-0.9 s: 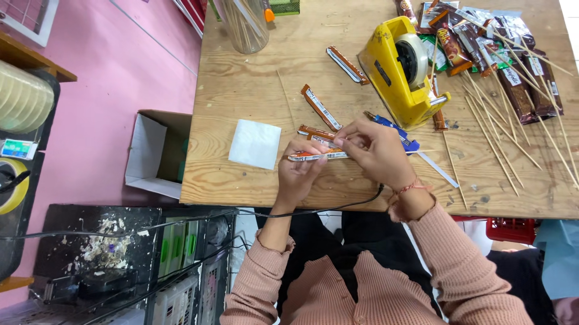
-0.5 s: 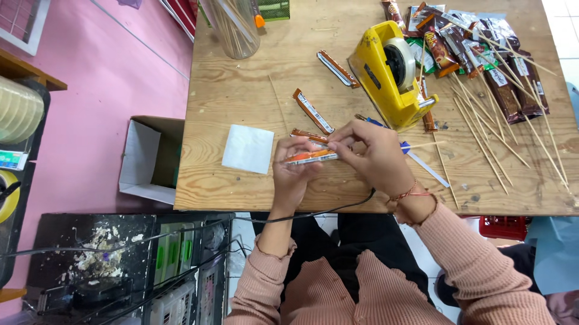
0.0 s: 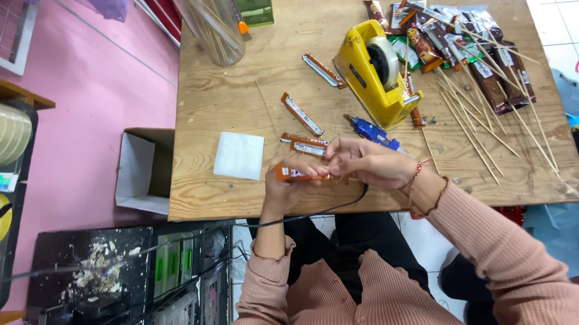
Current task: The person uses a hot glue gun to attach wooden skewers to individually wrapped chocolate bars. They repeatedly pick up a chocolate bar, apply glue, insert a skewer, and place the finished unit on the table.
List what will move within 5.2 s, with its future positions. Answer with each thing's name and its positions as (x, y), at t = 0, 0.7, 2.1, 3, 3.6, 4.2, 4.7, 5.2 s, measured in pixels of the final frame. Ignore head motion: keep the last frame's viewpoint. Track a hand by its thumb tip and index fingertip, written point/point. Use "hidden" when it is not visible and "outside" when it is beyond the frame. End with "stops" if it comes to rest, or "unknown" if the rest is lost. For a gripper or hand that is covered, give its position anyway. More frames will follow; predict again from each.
orange-brown wrapped chocolate bar on a wooden skewer: (304, 174) (296, 149) (288, 146) (292, 153) (288, 152) (281, 156) (277, 159) (278, 154)
left hand: (327, 182)/(315, 176) (295, 149)/(288, 137) (295, 141)/(283, 140) (304, 147)/(287, 148) (300, 147)/(281, 148) (295, 147)/(278, 154) (288, 142)/(281, 155) (301, 149)/(293, 143)
right hand: (330, 171)/(326, 157) (394, 86)/(397, 71) (324, 146)/(324, 142) (317, 138)/(315, 139) (314, 159)/(318, 125) (304, 161)/(306, 170) (307, 167)/(303, 167) (308, 156)/(303, 150)

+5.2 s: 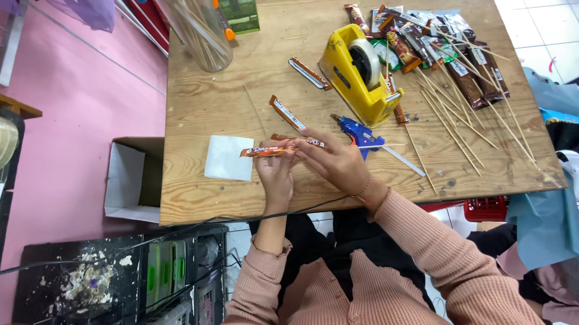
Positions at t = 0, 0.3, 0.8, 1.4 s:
orange-brown wrapped chocolate bar on a wooden skewer: (270, 152) (268, 148) (405, 49) (402, 65)
left hand: (293, 147)/(285, 142) (273, 145)/(268, 143) (270, 142)/(263, 138) (269, 141)/(261, 132)
right hand: (299, 151)/(294, 146) (327, 148)/(337, 124) (456, 106)/(474, 82) (305, 126)/(299, 115)

